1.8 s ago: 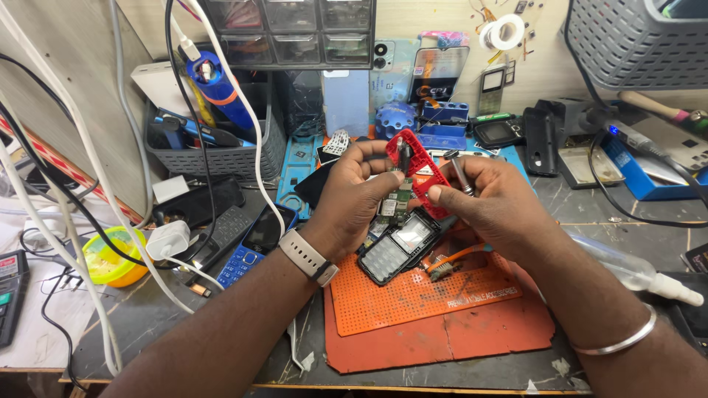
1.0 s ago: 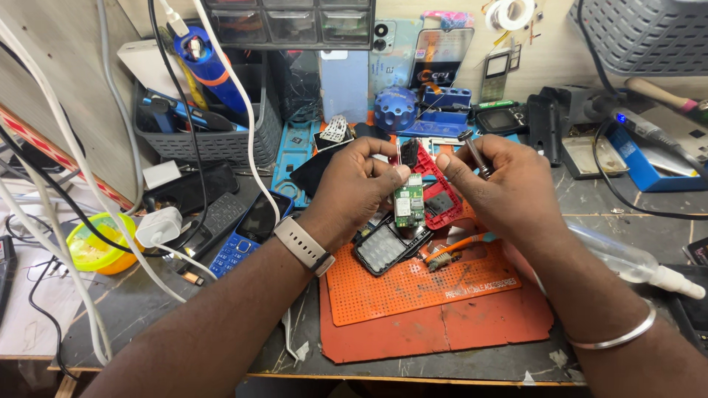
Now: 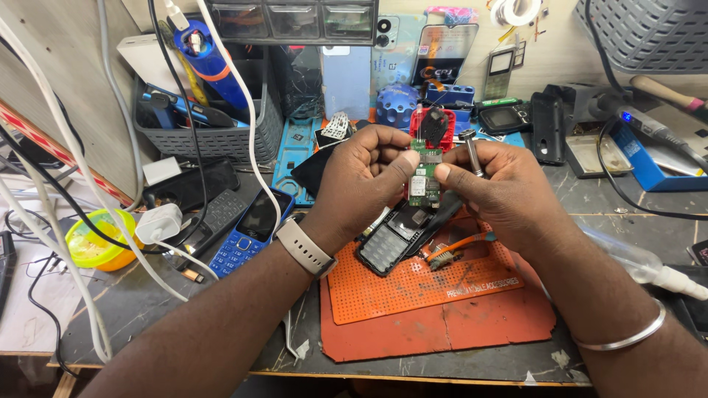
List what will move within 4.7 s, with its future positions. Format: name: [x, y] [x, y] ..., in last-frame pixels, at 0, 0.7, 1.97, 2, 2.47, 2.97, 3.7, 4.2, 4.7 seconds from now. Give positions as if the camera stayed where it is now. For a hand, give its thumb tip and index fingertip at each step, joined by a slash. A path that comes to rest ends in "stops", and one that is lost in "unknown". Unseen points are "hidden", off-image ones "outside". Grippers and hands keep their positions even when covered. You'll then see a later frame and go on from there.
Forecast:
red phone housing with green circuit board: [427, 164] [431, 158] [389, 140] [387, 139] [385, 141] [391, 143] [414, 139] [419, 158] [424, 178]
slim metal screwdriver: [473, 156] [478, 151] [467, 152] [463, 161] [446, 195] [460, 177] stops
orange and blue toothbrush: [464, 243] [464, 243] [464, 243] [464, 243] [463, 238] outside outside outside outside
clear spray bottle: [633, 259] [633, 259] [633, 259] [633, 259] [633, 259] [650, 300] hidden hidden hidden
left hand: [413, 158]/[412, 144] [416, 173]/[412, 150] [388, 157]/[394, 143] [383, 154]/[391, 141] [384, 157]/[391, 143] [385, 158]/[393, 145] [432, 171]/[443, 157] unknown
right hand: [438, 172]/[433, 171] [450, 165]/[436, 163] [450, 163]/[454, 154] [448, 169]/[452, 156] [454, 230]/[451, 204] [616, 210]/[605, 193] outside outside outside

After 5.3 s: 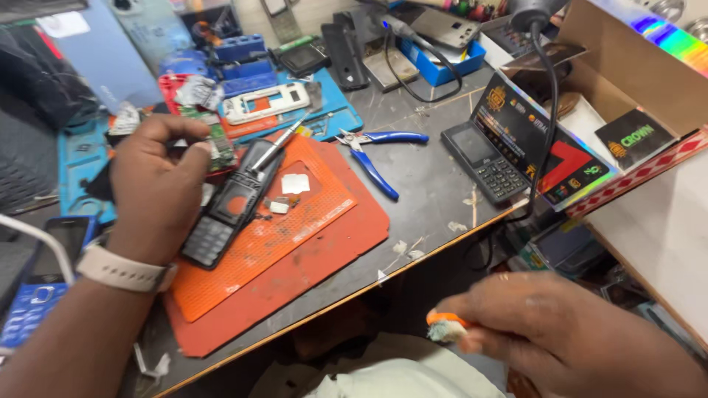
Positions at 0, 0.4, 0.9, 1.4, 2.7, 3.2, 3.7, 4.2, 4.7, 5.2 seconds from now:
red phone housing with green circuit board: [205, 130] [235, 150] [240, 167] [248, 171] [256, 173] [257, 173] [253, 173] [249, 163] [251, 157] [255, 159]
orange and blue toothbrush: [454, 324] [354, 208] [276, 130] [294, 143] [286, 143] [292, 139] [287, 145] [297, 151] [290, 156] [288, 140]
left hand: [202, 153]/[203, 139] [233, 168]/[203, 130] [246, 172]/[239, 149] [242, 166]/[243, 156] [248, 164]/[247, 154] [246, 165]/[244, 157] [243, 163]/[242, 156] [272, 186]/[242, 131] [281, 192]/[258, 140] [280, 194]/[249, 137]
right hand: [466, 349]/[450, 322] [341, 226]/[321, 198] [259, 136]/[255, 124] [277, 172]/[263, 168] [276, 174]/[264, 175] [280, 170]/[269, 167] [285, 175]/[270, 179] [282, 155]/[272, 149] stops

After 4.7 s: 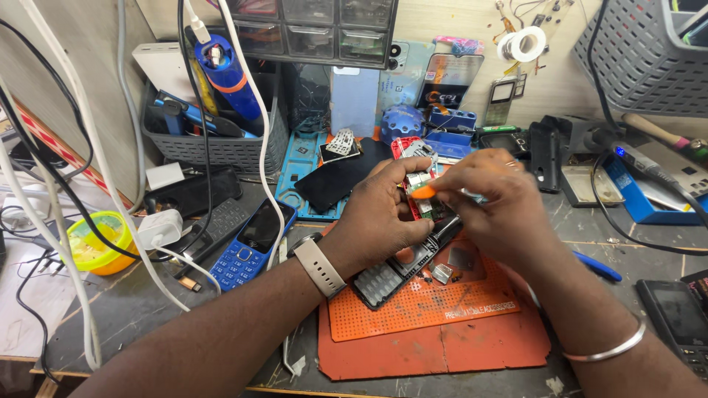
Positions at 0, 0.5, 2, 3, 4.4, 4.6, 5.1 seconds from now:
red phone housing with green circuit board: [418, 177] [423, 181] [416, 175] [412, 166] [405, 167] stops
orange and blue toothbrush: [459, 192] [467, 175] [475, 184] [479, 172] [480, 178] [480, 169] [478, 188]
left hand: [433, 225]/[433, 162] [432, 227]/[426, 157] [426, 217]/[416, 153] [421, 208]/[409, 146] [415, 203]/[401, 142] [413, 204]/[398, 144] [418, 205]/[403, 144]
right hand: [448, 195]/[439, 184] [450, 191]/[444, 182] [462, 193]/[451, 184] [458, 192]/[451, 184] stops

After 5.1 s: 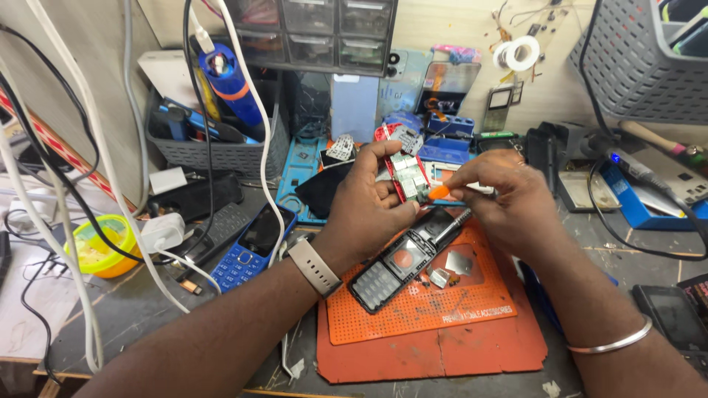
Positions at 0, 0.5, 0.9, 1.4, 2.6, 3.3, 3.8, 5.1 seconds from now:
red phone housing with green circuit board: [405, 171] [403, 169] [404, 169] [401, 171] [391, 185] [407, 210] [387, 227] [387, 227]
orange and blue toothbrush: [476, 189] [467, 177] [468, 184] [468, 188] [494, 182] [517, 209] [546, 231] [546, 231]
blue soldering iron with white cord: [230, 86] [230, 86] [230, 86] [230, 86] [230, 86] [230, 86] [230, 86] [236, 55]
left hand: [416, 206]/[401, 146] [414, 204]/[398, 144] [415, 205]/[399, 145] [412, 205]/[398, 145] [409, 195]/[394, 171] [419, 218]/[409, 199] [334, 127]/[284, 111] [256, 55]/[223, 51]
right hand: [454, 193]/[451, 183] [449, 199]/[447, 189] [448, 199]/[447, 190] [447, 195]/[447, 186] [476, 179]/[476, 168] [449, 181]/[457, 174] [446, 181]/[456, 177] [446, 195]/[450, 192]

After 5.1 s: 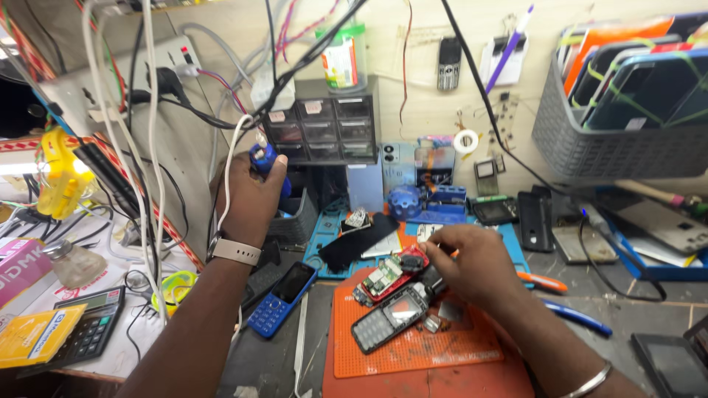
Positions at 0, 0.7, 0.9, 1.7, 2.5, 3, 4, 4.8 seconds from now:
blue soldering iron with white cord: [269, 166] [246, 148] [285, 177] [391, 246] [450, 241] [504, 290] [438, 291] [425, 258]
smartphone back cover, light blue with dark inside: [399, 166] [399, 166] [399, 166] [399, 166] [399, 166] [393, 169] [373, 226] [363, 253]
left hand: [284, 162]/[266, 161] [225, 124]/[212, 135] [251, 147]/[260, 162] [349, 212]/[376, 223] [397, 250]/[402, 219] [406, 181]/[396, 136] [347, 205]/[331, 196] [338, 211]/[352, 215]
right hand: [426, 248]/[433, 246] [419, 257]/[426, 251] [414, 262]/[419, 258] [422, 256]/[399, 257] [436, 262]/[429, 218] [530, 334]/[490, 300] [472, 301]/[419, 272] [411, 242]/[415, 240]

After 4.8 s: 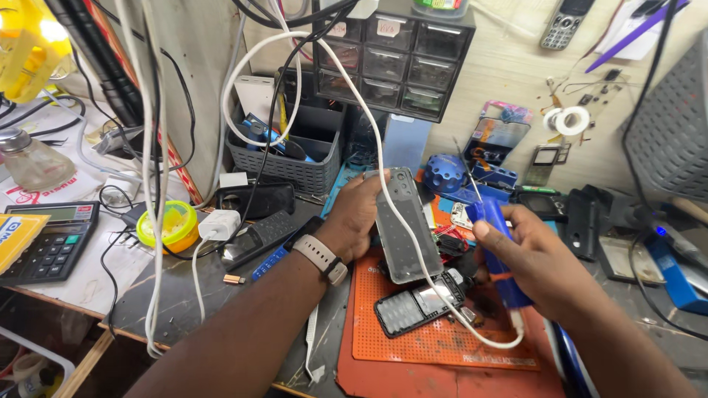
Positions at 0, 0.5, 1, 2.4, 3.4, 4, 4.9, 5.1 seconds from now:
blue soldering iron with white cord: [500, 254] [507, 297] [505, 315] [507, 310] [500, 315] [503, 316] [563, 234] [559, 233]
smartphone back cover, light blue with dark inside: [406, 227] [405, 220] [402, 211] [392, 198] [398, 192] [388, 169] [443, 317] [450, 308]
left hand: [387, 171]/[401, 179] [389, 176]/[395, 172] [392, 168]/[395, 167] [364, 151]/[381, 158] [360, 152]/[385, 162] [341, 133]/[363, 129] [485, 270]/[484, 288] [484, 259]/[487, 277]
right hand: [479, 229]/[476, 226] [485, 255]/[473, 267] [458, 271]/[475, 293] [470, 271]/[481, 285] [460, 270]/[469, 293] [493, 279]/[469, 275] [616, 227]/[589, 214] [607, 222]/[587, 213]

